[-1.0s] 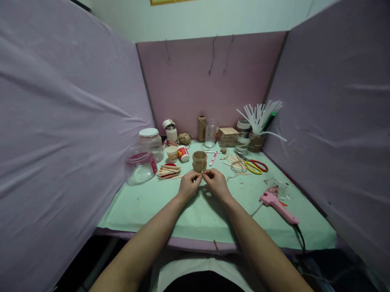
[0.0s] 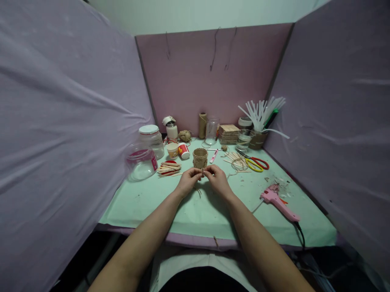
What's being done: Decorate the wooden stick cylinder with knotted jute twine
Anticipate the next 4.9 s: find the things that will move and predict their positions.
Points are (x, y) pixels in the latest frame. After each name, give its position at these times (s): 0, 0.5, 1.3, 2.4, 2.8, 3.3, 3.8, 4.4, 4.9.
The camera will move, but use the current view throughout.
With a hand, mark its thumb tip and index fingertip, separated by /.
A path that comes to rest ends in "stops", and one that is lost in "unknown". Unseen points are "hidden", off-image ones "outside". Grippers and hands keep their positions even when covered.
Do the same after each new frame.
length of jute twine: (202, 171) (206, 175) (205, 176) (205, 175) (205, 174) (205, 175) (208, 177) (202, 174) (204, 172)
right hand: (204, 170)/(204, 173) (211, 165)/(211, 169) (210, 167)/(212, 171) (210, 167)/(210, 168) (211, 170)/(207, 163) (208, 171)/(205, 170) (216, 165)/(214, 169) (208, 173)/(200, 166) (206, 170)/(206, 173)

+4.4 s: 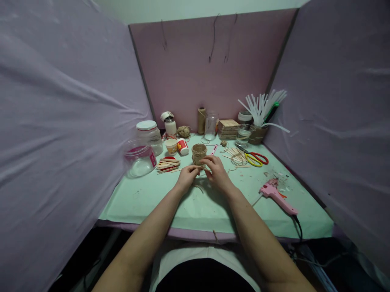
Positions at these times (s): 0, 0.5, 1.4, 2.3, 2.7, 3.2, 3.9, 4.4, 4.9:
right hand: (207, 169)/(198, 161) (204, 166)/(204, 168) (204, 165)/(204, 168) (203, 165)/(204, 168) (203, 167)/(203, 170) (205, 167)/(205, 170) (202, 168)/(200, 171) (201, 168)/(200, 170) (203, 167)/(203, 169)

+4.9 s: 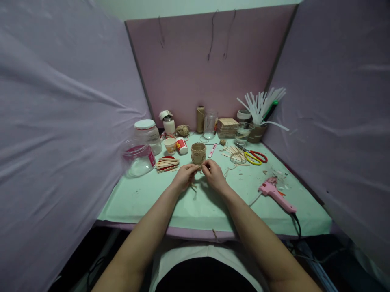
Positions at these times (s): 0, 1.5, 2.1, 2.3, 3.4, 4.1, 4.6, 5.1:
right hand: (203, 166)/(203, 168) (202, 169)/(201, 171) (202, 169)/(201, 170) (202, 169)/(200, 170) (206, 166)/(205, 168) (204, 167)/(200, 158) (204, 168)/(205, 171) (204, 165)/(203, 168)

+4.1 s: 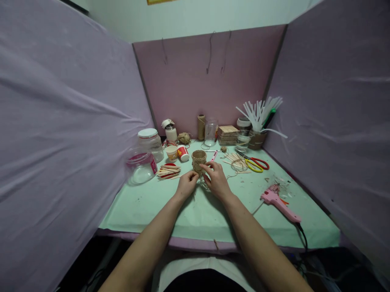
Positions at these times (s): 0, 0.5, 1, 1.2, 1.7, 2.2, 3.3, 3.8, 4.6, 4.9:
right hand: (205, 174)/(200, 166) (205, 176)/(206, 178) (204, 172)/(204, 175) (210, 171)/(204, 166) (206, 171)/(203, 173) (204, 173)/(203, 175) (203, 173)/(204, 176) (203, 175)/(203, 176) (206, 174)/(206, 175) (207, 173)/(206, 173)

